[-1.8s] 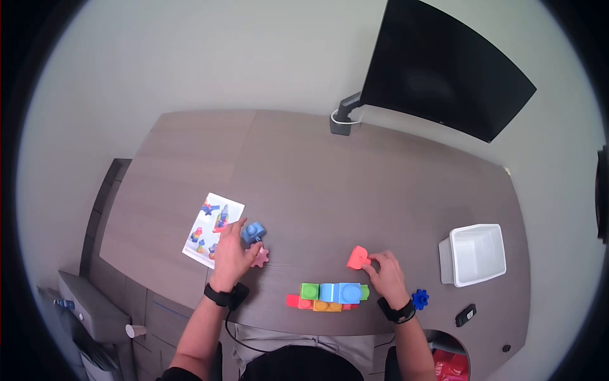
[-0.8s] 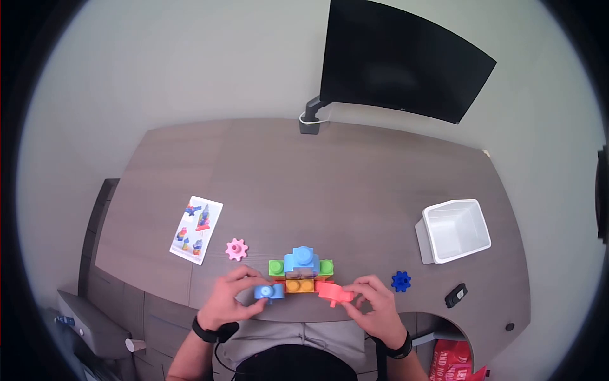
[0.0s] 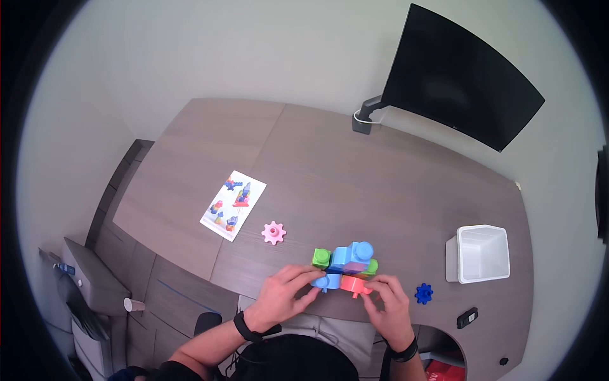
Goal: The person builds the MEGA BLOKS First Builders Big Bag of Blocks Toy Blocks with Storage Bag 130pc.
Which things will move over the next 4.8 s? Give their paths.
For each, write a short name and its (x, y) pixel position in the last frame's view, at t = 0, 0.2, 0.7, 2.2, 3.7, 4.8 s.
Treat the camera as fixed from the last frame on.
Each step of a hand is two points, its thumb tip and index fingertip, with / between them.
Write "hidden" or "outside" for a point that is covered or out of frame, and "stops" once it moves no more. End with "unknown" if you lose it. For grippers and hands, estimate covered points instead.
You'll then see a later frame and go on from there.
light blue block with axle peg: (327, 282) (328, 281) (332, 276) (337, 258) stops
coral red block with axle peg: (354, 285) (354, 284) (354, 280) (357, 263) (365, 256) (365, 256)
dark blue gear: (423, 293) (423, 293) (423, 293) (423, 293) (326, 280) (324, 275)
multicolored block tower on red base: (345, 262) (345, 262) (345, 262) (356, 243) stops
left hand: (317, 290)/(322, 274) (317, 288)/(321, 274) (320, 285)/(328, 270) (324, 265)/(336, 254) (315, 283)/(319, 264) (330, 252)/(330, 230)
right hand: (363, 297)/(366, 285) (364, 295)/(367, 284) (361, 292)/(362, 281) (358, 277)/(357, 264) (319, 287)/(332, 282) (313, 279)/(330, 281)

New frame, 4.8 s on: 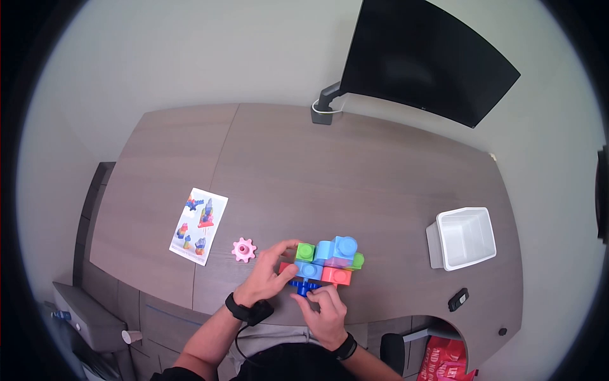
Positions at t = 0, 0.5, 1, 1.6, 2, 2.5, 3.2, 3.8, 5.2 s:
pink gear: (244, 250) (244, 250) (266, 274) (340, 296) (336, 290) (341, 282) (344, 272) (340, 271) (338, 267)
multicolored block tower on red base: (327, 257) (329, 255) (329, 255) (329, 255) (329, 253) (329, 248) (328, 239) (327, 241) (328, 235)
left hand: (304, 271)/(301, 244) (294, 269)/(281, 234) (262, 284)/(256, 274) (301, 295)/(291, 260) (317, 289)/(311, 240) (314, 289)/(314, 242) (284, 219)/(326, 237) (298, 228)/(327, 240) (289, 295)/(288, 276)
right hand: (292, 296)/(310, 297) (299, 293)/(314, 293) (317, 317)/(325, 310) (335, 307)/(338, 293) (332, 301)/(339, 285) (339, 294)/(353, 277) (347, 282)/(358, 264) (343, 279)/(351, 265) (335, 298)/(346, 278)

